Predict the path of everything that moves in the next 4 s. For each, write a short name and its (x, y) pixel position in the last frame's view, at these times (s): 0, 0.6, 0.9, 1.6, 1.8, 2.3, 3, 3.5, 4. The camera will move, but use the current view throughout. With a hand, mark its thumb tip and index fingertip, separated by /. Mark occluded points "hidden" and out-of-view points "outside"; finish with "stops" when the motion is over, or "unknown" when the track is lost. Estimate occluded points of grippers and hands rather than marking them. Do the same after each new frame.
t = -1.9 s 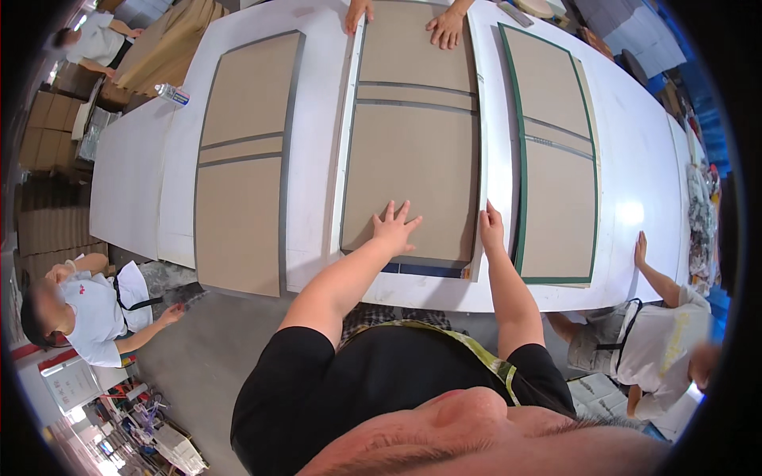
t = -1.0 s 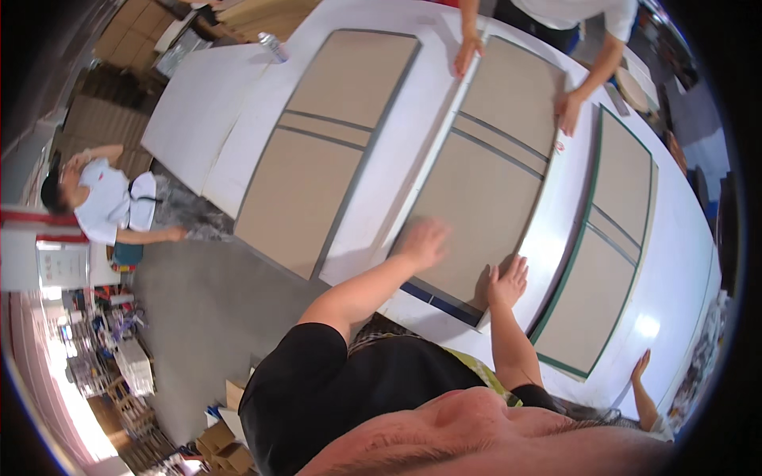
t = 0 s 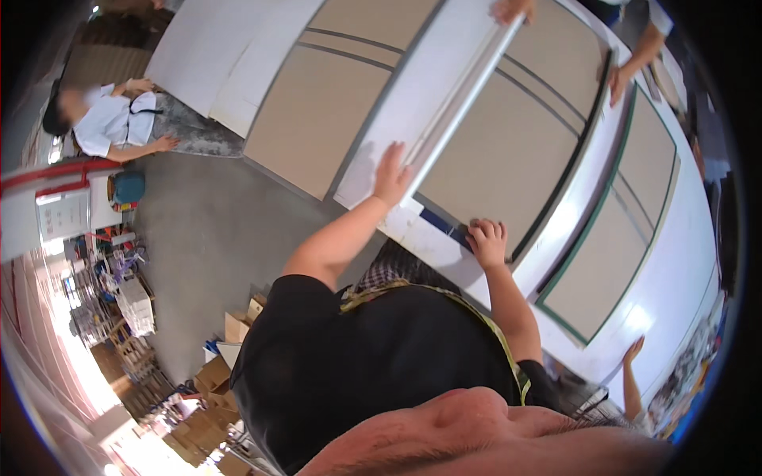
green-edged cardboard cover: (524, 125) (549, 117) (561, 105) (585, 99) (580, 96) (574, 88) (594, 78) (595, 70) (601, 67)
left hand: (410, 168)/(402, 146) (416, 151)/(439, 142) (461, 89)/(472, 81) (470, 46)/(465, 35) (472, 46)/(467, 34) (474, 42)/(476, 37) outside (542, 14)/(544, 9) (560, 23)/(559, 9)
right hand: (470, 239)/(473, 231) (531, 234)/(535, 225) (612, 258)/(624, 246) (637, 217)/(643, 221) (638, 218)/(642, 220) (639, 219)/(643, 220) (669, 178)/(673, 177) (598, 72)/(600, 60) (598, 58)/(607, 60)

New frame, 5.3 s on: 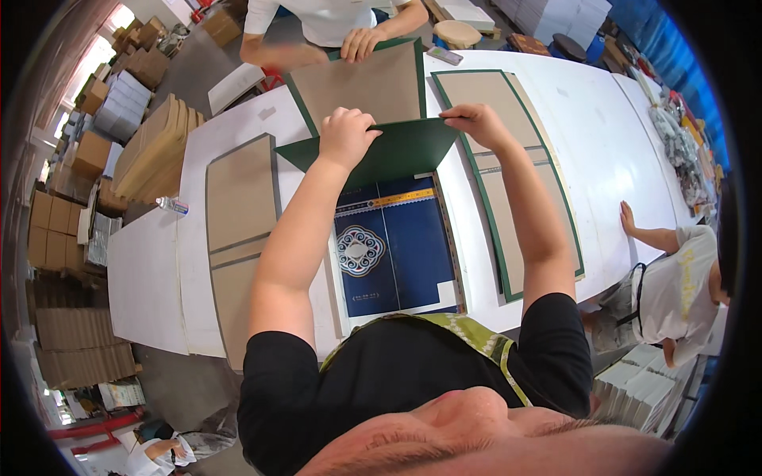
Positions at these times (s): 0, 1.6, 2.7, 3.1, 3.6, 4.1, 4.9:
green-edged cardboard cover: (375, 131) (386, 190) (386, 187) (388, 178) (488, 123) (547, 140) (525, 168)
green-edged cardboard cover: (240, 248) (240, 248) (240, 248) (240, 248) (240, 248) (240, 248) (254, 269)
left hand: (377, 132)/(369, 127) (344, 301)/(334, 287) (333, 297)/(348, 295) (332, 306)/(359, 298) (371, 329)/(381, 322) (381, 336)/(385, 331) (296, 360)/(298, 360)
right hand: (448, 119)/(445, 114) (433, 284)/(434, 279) (466, 277)/(452, 277) (442, 261)/(441, 256) (588, 209)/(586, 198) (570, 267)/(555, 250) (469, 290)/(459, 274)

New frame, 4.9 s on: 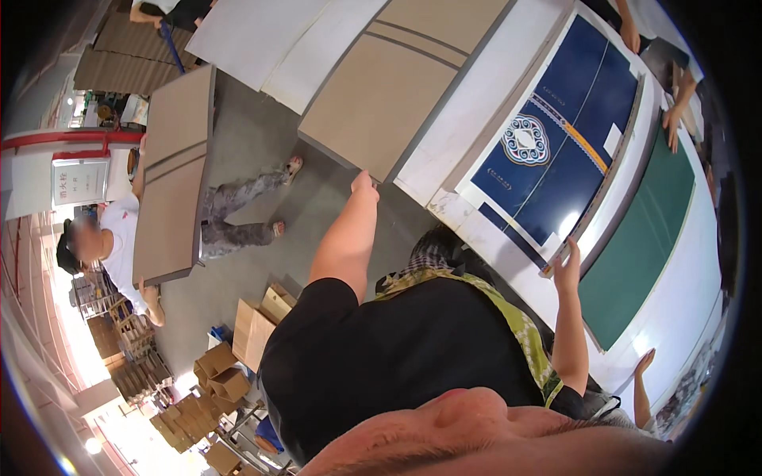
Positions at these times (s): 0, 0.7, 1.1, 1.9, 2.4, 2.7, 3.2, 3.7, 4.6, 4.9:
green-edged cardboard cover: (405, 65) (404, 72) (450, 78) (508, 120) (530, 139) (526, 140) (541, 152) (576, 149) (550, 158) (548, 165)
left hand: (365, 172)/(367, 173) (361, 181)/(386, 166) (339, 160)/(362, 163) (411, 218)/(422, 196) (416, 215)/(425, 195) (410, 217)/(422, 196) (413, 222)/(422, 195) (444, 198)/(456, 183) (435, 207)/(435, 178) (445, 223)/(463, 194)
right hand: (562, 259)/(570, 240) (432, 131)/(433, 130) (533, 142)/(533, 137) (567, 258)/(571, 241) (550, 288)/(556, 276) (548, 294)/(554, 281) (549, 317)/(561, 298) (539, 297)/(548, 288) (528, 292)/(532, 299) (527, 301)/(537, 305)

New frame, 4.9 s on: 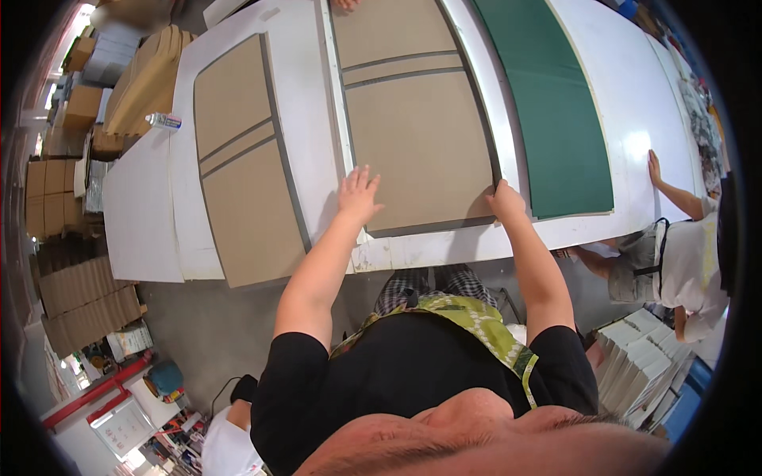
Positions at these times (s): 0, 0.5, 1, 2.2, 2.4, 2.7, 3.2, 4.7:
green-edged cardboard cover: (411, 101) (403, 97) (398, 99) (407, 107) (406, 107) (404, 108) (380, 64) (379, 29)
long white folding strip: (486, 95) (478, 97) (461, 98) (471, 96) stops
long white folding strip: (337, 101) (337, 101) (337, 101) (314, 104) (265, 51) stops
left hand: (379, 205)/(372, 175) (407, 194)/(398, 165) (412, 205)/(407, 171) (343, 195)/(324, 182) (341, 232)/(328, 215) unknown
right hand: (491, 196)/(502, 191) (476, 173)/(481, 157) (470, 154)/(472, 136) (432, 222)/(431, 218) (431, 225)/(428, 221) (430, 224)/(424, 220) (469, 145)/(467, 101) (542, 63)/(541, 64)

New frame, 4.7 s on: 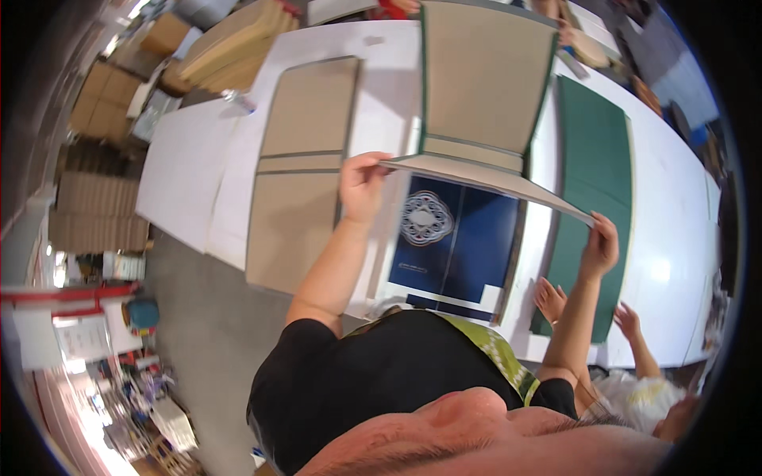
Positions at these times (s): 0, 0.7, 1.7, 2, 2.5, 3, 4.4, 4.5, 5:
green-edged cardboard cover: (474, 149) (462, 138) (475, 111) (487, 110) (511, 114) (537, 119) (500, 233) (480, 211) (464, 232)
left hand: (381, 168)/(371, 162) (385, 129)/(382, 133) (404, 103)/(398, 94) (436, 113)/(433, 104) (490, 117)/(491, 105) (483, 115)/(473, 103) (396, 266)/(408, 242) (397, 277)/(406, 251) (404, 300)/(391, 286)
right hand: (596, 223)/(595, 225) (603, 182)/(604, 181) (447, 109)/(453, 104) (472, 120)/(467, 105) (502, 115)/(509, 108) (546, 127)/(553, 121) (521, 298)/(547, 272) (509, 312)/(538, 300) (447, 292)/(444, 293)

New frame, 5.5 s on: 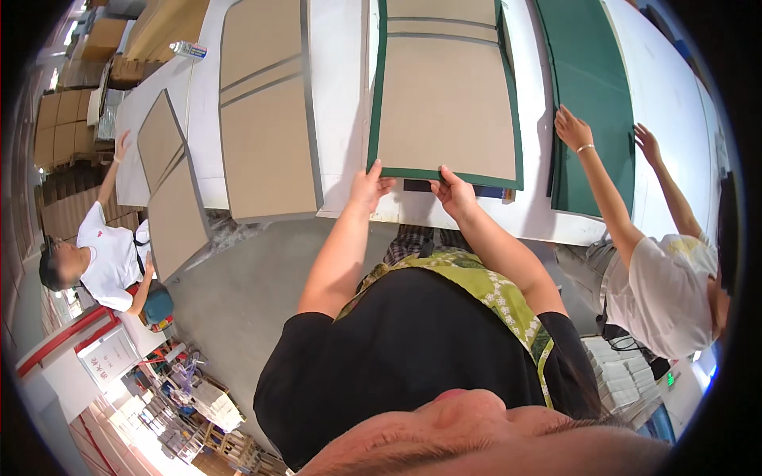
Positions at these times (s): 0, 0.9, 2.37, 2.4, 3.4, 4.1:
green-edged cardboard cover: (443, 59) (459, 44) (586, 64) (579, 60) (577, 71) (577, 71)
gray-edged cardboard cover: (264, 95) (264, 95) (260, 99) (258, 103) (254, 104) (393, 44)
left hand: (382, 161)/(389, 170) (358, 133)/(376, 141) (300, 195)/(301, 197) (300, 196)/(301, 198) (220, 212)/(226, 199) (341, 174)/(322, 162)
right hand: (444, 168)/(440, 171) (495, 135)/(489, 133) (626, 177)/(620, 174) (609, 175)/(602, 172) (296, 153)/(302, 143) (505, 154)/(510, 139)

